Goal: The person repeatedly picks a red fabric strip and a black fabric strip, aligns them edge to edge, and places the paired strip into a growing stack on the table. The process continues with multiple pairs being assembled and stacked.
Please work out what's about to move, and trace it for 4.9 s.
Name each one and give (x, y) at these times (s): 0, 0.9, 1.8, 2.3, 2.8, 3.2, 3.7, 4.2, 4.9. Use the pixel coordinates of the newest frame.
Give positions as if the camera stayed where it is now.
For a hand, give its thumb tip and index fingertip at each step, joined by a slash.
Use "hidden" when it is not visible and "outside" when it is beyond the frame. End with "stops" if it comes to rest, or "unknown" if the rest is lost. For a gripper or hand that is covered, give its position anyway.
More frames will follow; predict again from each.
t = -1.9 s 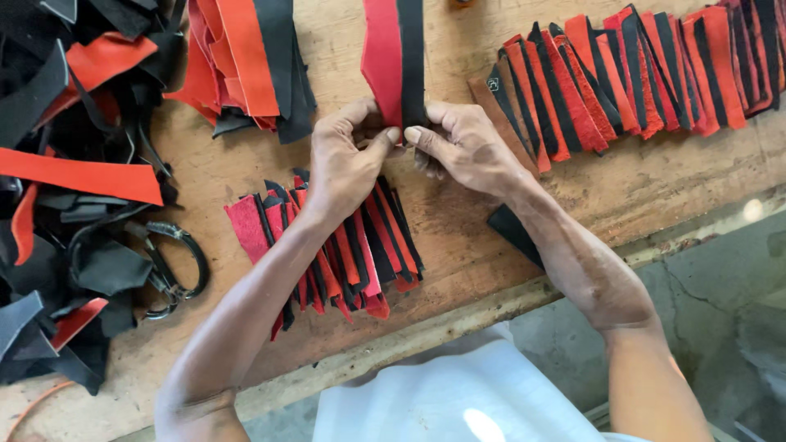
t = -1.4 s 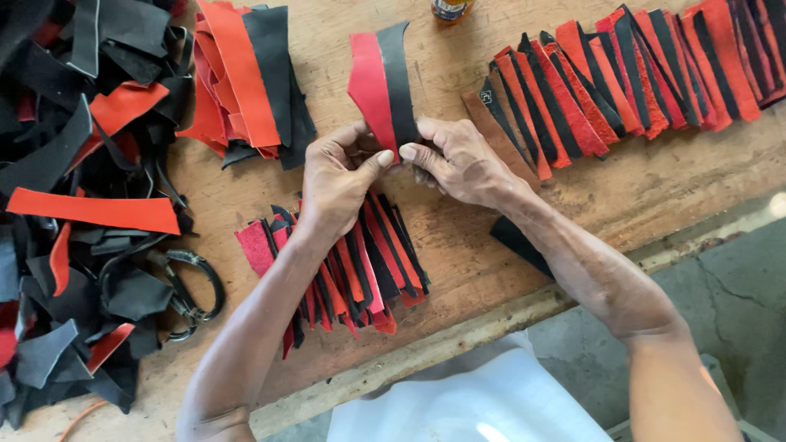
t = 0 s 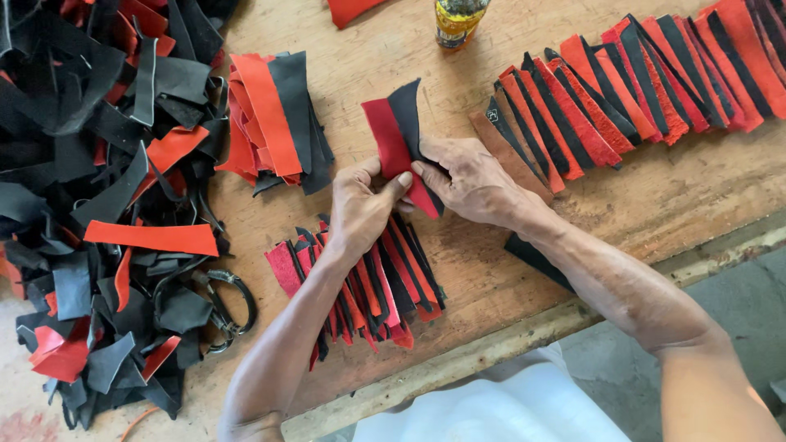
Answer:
joined crimson and black piece: (402, 144) (408, 170) (444, 189) (459, 209) (459, 209) (458, 206) (459, 201) (460, 215) (432, 141)
black rubbing scrap: (536, 258) (536, 258) (536, 258) (533, 254) (442, 186) (441, 203) (457, 232) (431, 178) (499, 266)
left hand: (410, 174)/(415, 167) (403, 171)/(397, 154) (415, 182)/(406, 164) (410, 188)/(406, 176) (418, 186)/(412, 178) (418, 182)/(414, 179) (418, 182)/(415, 178) (416, 185)/(417, 178) (378, 151)/(371, 148)
right hand: (413, 164)/(428, 159) (417, 175)/(408, 168) (468, 155)/(478, 134) (518, 258)/(535, 233) (444, 192)/(460, 191) (434, 201)/(454, 206) (437, 205)/(455, 206) (441, 177)/(461, 184) (491, 253)/(523, 223)

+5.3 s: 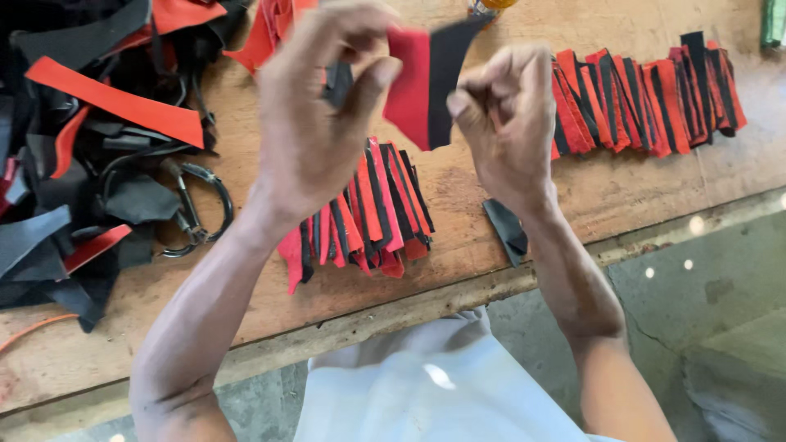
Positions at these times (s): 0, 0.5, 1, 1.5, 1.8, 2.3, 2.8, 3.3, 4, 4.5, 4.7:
joined crimson and black piece: (426, 83) (338, 36) stops
orange-red strip: hidden hidden (414, 199) (445, 165) (455, 155) (415, 118) (421, 131) (437, 134) (459, 136) (394, 85) (421, 114)
black strip: hidden hidden (423, 200) (454, 178) (465, 165) (432, 117) (433, 125) (450, 133) (460, 159) (445, 212) (461, 125)
left hand: (387, 67)/(382, 34) (343, 130)/(338, 121) (395, 177)/(402, 144) (398, 185)/(411, 158) (417, 171)/(403, 167) (402, 138)/(433, 99) (426, 138)/(436, 151) (436, 143)/(449, 149) (463, 125)/(446, 143) (392, 55)/(401, 43) (421, 105)/(417, 59)
right hand: (457, 93)/(490, 79) (363, 52)/(378, 43) (428, 175)/(418, 140) (456, 146)/(462, 126) (474, 136)/(476, 116) (449, 181)/(448, 178) (439, 188)/(428, 181) (446, 193)/(426, 180) (463, 184)/(460, 167) (455, 199)/(457, 184) (462, 116)/(467, 91)

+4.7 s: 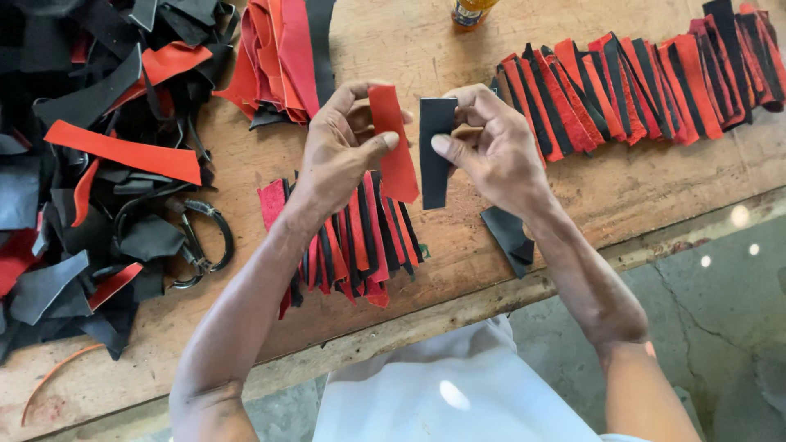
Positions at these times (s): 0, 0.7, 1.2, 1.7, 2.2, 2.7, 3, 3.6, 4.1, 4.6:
orange-red strip: (393, 144) (394, 163) (397, 172) (396, 175) (398, 182) (400, 183) (399, 184) (398, 186) (400, 180) (400, 174)
black strip: (435, 152) (422, 161) (427, 170) (427, 173) (427, 180) (430, 180) (425, 181) (428, 188) (427, 176) (428, 173)
left hand: (395, 134)/(388, 88) (397, 131)/(402, 118) (399, 135)/(406, 129) (400, 137)/(407, 132) (404, 145)/(408, 142) (401, 143)/(410, 143) (400, 144)/(410, 141) (410, 158)/(419, 151) (408, 150)/(414, 145) (408, 162)/(413, 139)
right hand: (436, 142)/(439, 116) (421, 139)/(422, 121) (423, 133)/(424, 133) (422, 135)/(425, 133) (418, 140)/(420, 141) (421, 141)/(423, 142) (417, 142)/(421, 144) (420, 152)/(420, 154) (419, 156)/(413, 143) (424, 159)/(412, 147)

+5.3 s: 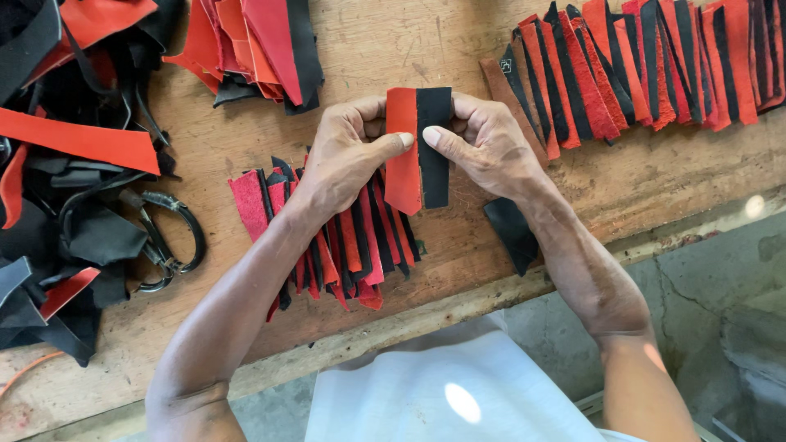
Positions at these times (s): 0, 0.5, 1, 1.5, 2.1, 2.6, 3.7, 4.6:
orange-red strip: (402, 151) (399, 147) (399, 140) (397, 139) (392, 127) (393, 120) (401, 90) (397, 93)
black strip: (434, 149) (430, 142) (430, 132) (431, 133) (423, 122) (424, 114) (436, 87) (431, 90)
left hand: (409, 138)/(418, 106) (406, 133)/(411, 105) (408, 134)/(414, 92) (405, 145)/(416, 96) (400, 129)/(401, 91) (403, 141)/(399, 80) (408, 142)/(405, 87) (409, 142)/(405, 86)
right hand: (427, 135)/(415, 112) (422, 131)/(412, 108) (426, 136)/(414, 132) (424, 139)/(412, 131) (421, 141)/(413, 136) (422, 143)/(421, 152) (430, 142)/(426, 148) (426, 145)/(419, 146)

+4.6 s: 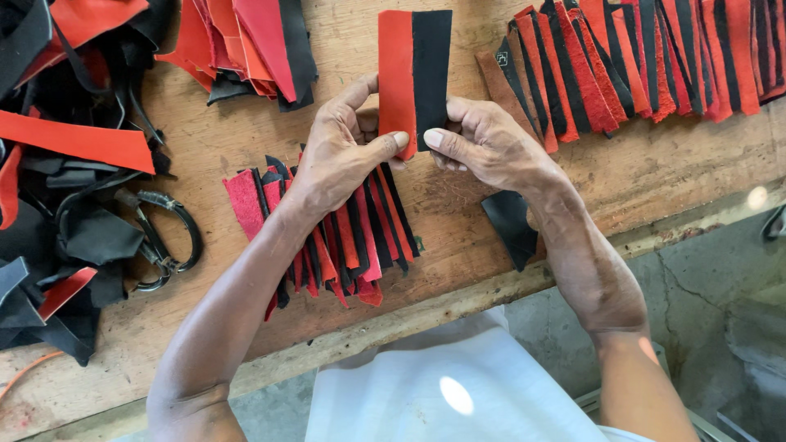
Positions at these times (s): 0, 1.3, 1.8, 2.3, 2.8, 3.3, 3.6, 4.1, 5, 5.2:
black rubbing scrap: (510, 227) (510, 227) (510, 227) (510, 227) (510, 227) (510, 227) (510, 227) (521, 222) (462, 186) (454, 173)
orange-red strip: (395, 83) (403, 70) (401, 76) (404, 93) (405, 134) (430, 158) (438, 153) (440, 172) stops
black strip: (431, 80) (441, 69) (438, 73) (439, 87) (435, 127) (458, 149) (459, 129) (462, 157) (453, 145) (449, 137)
left hand: (408, 134)/(404, 76) (411, 133)/(404, 72) (414, 130)/(408, 84) (414, 124)/(421, 115) (409, 121)/(413, 103) (414, 121)/(419, 117) (424, 125)/(421, 118) (419, 146)/(425, 117) (420, 148)/(409, 131) (421, 149)/(411, 134)
right hand: (426, 137)/(419, 138) (418, 136)/(420, 148) (421, 136)/(420, 139) (428, 132)/(415, 119) (418, 133)/(413, 115) (440, 100)/(446, 106) (477, 96)/(482, 79) (507, 203)/(534, 179) (446, 160)/(469, 166) (446, 150)/(469, 163)

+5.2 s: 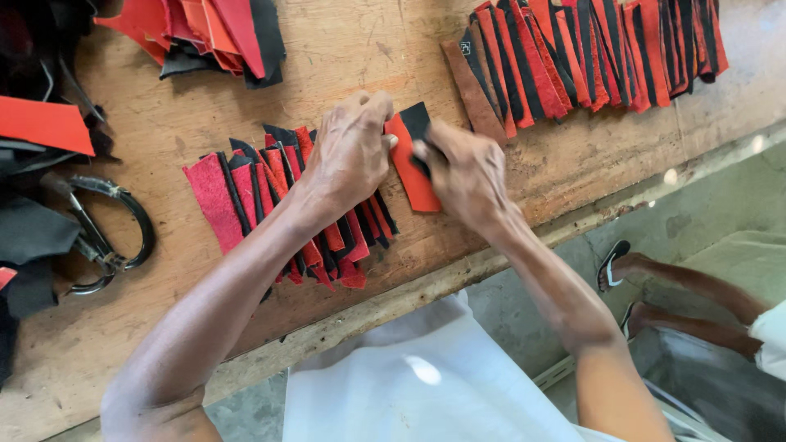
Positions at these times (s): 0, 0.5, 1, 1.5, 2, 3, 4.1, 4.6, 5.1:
black rubbing scrap: (426, 158) (405, 119) (426, 160) (433, 172) (412, 119) (439, 179) (449, 198) (444, 158) (459, 185)
black strip: (418, 125) (420, 123) (423, 122) (425, 130) (426, 131) (427, 132) (429, 142) (426, 123) (430, 136)
right hand: (415, 138)/(436, 151) (409, 110)/(428, 118) (419, 135)/(439, 144) (418, 139)/(439, 146) (409, 112)/(432, 123) (430, 164)/(454, 172) (432, 175)/(458, 188) (422, 152)/(451, 161) (428, 170)/(447, 168)

